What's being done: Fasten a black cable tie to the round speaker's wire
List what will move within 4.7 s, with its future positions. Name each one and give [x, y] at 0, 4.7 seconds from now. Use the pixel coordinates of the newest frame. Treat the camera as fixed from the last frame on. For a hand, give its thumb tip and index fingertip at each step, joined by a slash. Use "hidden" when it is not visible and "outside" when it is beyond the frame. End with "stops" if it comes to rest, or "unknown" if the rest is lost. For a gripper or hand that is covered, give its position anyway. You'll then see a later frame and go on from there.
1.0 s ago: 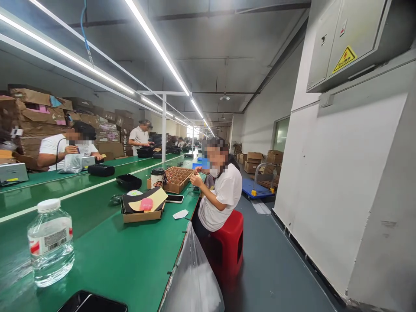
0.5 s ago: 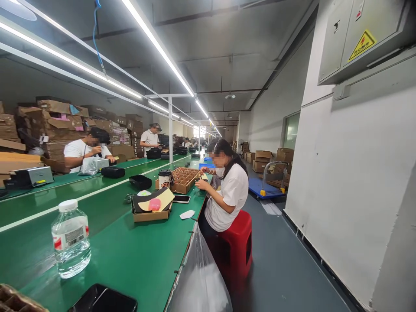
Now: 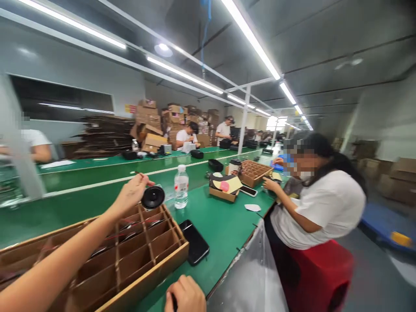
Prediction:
round black speaker with wire: [153, 197] outside

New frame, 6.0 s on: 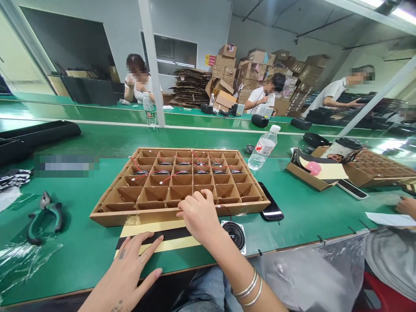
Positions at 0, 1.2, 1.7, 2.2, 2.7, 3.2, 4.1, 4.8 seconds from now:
thin black tie strip: hidden hidden [201, 253] [235, 261] [273, 271] [261, 257] [262, 233] [278, 265]
yellow backing sheet with black strips: [159, 236] [164, 236] [158, 238] [165, 226] stops
left hand: [157, 265]/[164, 237] [107, 275]/[126, 262] [103, 271]/[127, 259] [198, 249]/[201, 232] [224, 256]/[232, 220] [229, 264]/[228, 220] [226, 259]/[233, 227] [226, 257]/[239, 228]
right hand: [178, 211]/[183, 211] [126, 244]/[123, 237] [219, 281]/[209, 279] [320, 298]/[309, 293] [248, 227]/[247, 234] [235, 225]/[236, 230] [279, 239]/[274, 241] [334, 309]/[314, 305]

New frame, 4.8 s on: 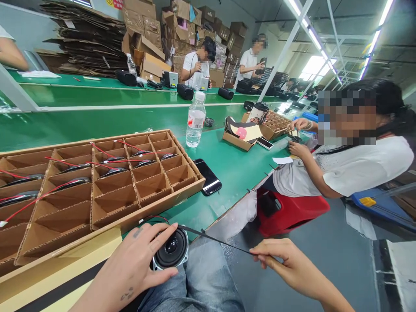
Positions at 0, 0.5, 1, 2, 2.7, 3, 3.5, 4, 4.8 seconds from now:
thin black tie strip: [218, 241] [214, 263] [204, 265] [198, 212] [206, 231] [207, 243] [200, 273] [196, 218] [199, 225]
left hand: [170, 262]/[177, 225] [168, 260]/[181, 227] [170, 252]/[181, 221] [163, 265]/[169, 226] [161, 265]/[171, 226] [160, 264]/[174, 227] [160, 263]/[182, 232] [168, 255]/[172, 213] [160, 260]/[174, 224]
right hand: [257, 253]/[246, 257] [257, 302]/[248, 304] unknown

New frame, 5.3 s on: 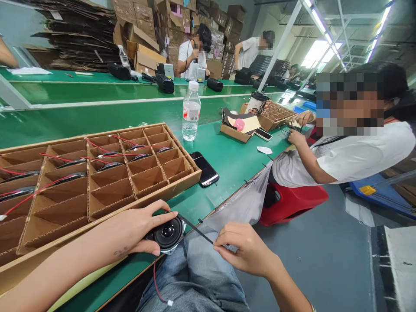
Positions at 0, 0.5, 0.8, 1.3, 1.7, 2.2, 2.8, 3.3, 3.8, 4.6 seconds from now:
thin black tie strip: [196, 229] [193, 242] [187, 228] [173, 206] [172, 204] [184, 213] [186, 222] [185, 234] [185, 220] [182, 217]
left hand: [159, 246]/[176, 215] [155, 244]/[179, 220] [162, 242]/[176, 215] [155, 250]/[164, 215] [163, 252]/[168, 217] [162, 251]/[167, 217] [162, 249]/[171, 215] [158, 245]/[175, 221] [153, 248]/[177, 222] [164, 253]/[170, 220]
right hand: [217, 244]/[217, 251] [204, 260]/[205, 265] [197, 245]/[197, 248] [178, 197]/[173, 198] [174, 192]/[174, 193] [199, 214]/[198, 215] [198, 231]/[195, 231] [190, 244]/[188, 245] [191, 218]/[189, 218] [190, 213]/[188, 216]

